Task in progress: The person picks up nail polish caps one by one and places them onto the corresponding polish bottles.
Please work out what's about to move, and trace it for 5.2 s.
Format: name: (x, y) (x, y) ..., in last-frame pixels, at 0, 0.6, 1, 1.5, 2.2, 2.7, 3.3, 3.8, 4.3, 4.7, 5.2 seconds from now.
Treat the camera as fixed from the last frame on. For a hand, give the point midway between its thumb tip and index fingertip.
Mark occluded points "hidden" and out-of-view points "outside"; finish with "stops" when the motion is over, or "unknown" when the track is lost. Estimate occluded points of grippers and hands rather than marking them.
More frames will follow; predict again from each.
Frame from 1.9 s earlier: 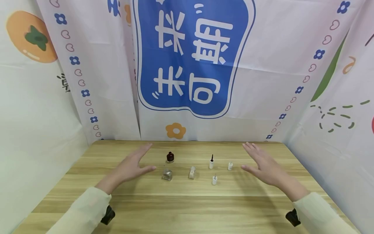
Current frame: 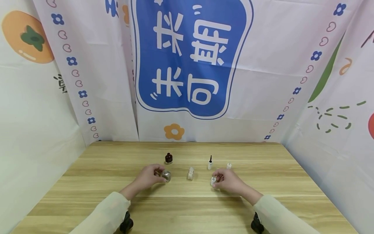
clear glass nail polish bottle: (167, 176) (166, 176) (167, 176) (167, 175) (172, 173) (177, 175) (184, 178) (187, 180) (189, 182) stops
white nail polish brush cap: (213, 181) (214, 181) (214, 180) (217, 175) (216, 172) (215, 170) (212, 171) (209, 171) (206, 173) (205, 174) (203, 175)
left hand: (161, 175) (161, 176) (161, 176) (163, 173) (167, 174) (173, 176) (179, 178) (182, 180) (184, 181) stops
right hand: (207, 181) (207, 183) (208, 182) (210, 177) (209, 173) (208, 172) (205, 173) (201, 173) (197, 176) stops

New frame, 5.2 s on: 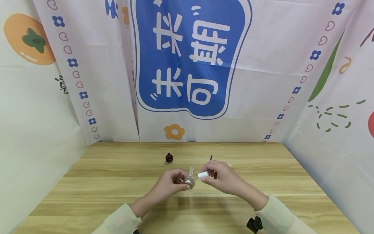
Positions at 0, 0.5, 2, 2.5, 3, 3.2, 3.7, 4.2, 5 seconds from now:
white nail polish brush cap: (203, 175) (202, 175) (198, 177) (196, 176) stops
right hand: (196, 177) (195, 178) (190, 180) (188, 180) (188, 179) (189, 179) (189, 172) stops

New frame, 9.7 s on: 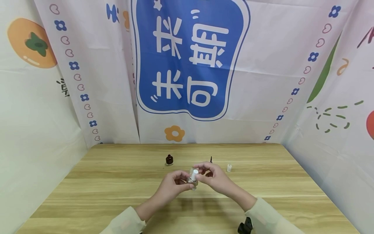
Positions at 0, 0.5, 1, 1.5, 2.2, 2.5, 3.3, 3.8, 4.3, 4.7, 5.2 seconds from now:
right hand: (189, 171) (187, 174) (188, 176) (188, 174) (186, 177) (187, 176) (189, 178) (188, 176) (189, 178) stops

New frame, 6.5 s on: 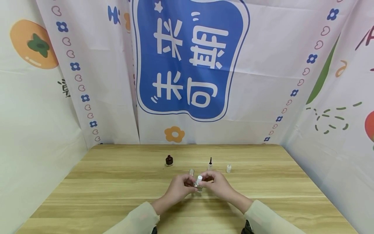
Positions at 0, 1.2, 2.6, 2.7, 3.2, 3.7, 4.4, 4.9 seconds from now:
left hand: (192, 187) (190, 189) (183, 180) (183, 179) (184, 175) (186, 176) stops
right hand: (193, 181) (191, 182) (203, 173) (205, 170) (221, 159) (225, 162) (222, 169) (222, 170)

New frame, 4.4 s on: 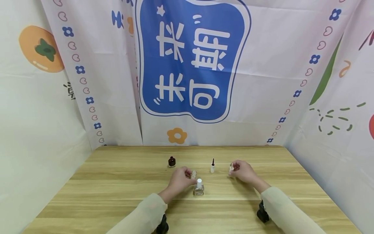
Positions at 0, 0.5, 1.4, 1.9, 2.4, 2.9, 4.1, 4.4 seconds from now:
pale beige nail polish bottle: (193, 175) (193, 175) (193, 175) (192, 173) (190, 171) (187, 169) (187, 171) (188, 172)
white nail polish brush cap: (231, 170) (231, 170) (232, 170) (231, 168) (232, 163) (231, 162) (217, 161) (214, 163)
left hand: (190, 179) (189, 177) (188, 176) (188, 174) (186, 171) (183, 169) (181, 170) (183, 172)
right hand: (225, 170) (225, 171) (226, 171) (225, 169) (226, 164) (225, 163) (208, 163) (205, 165)

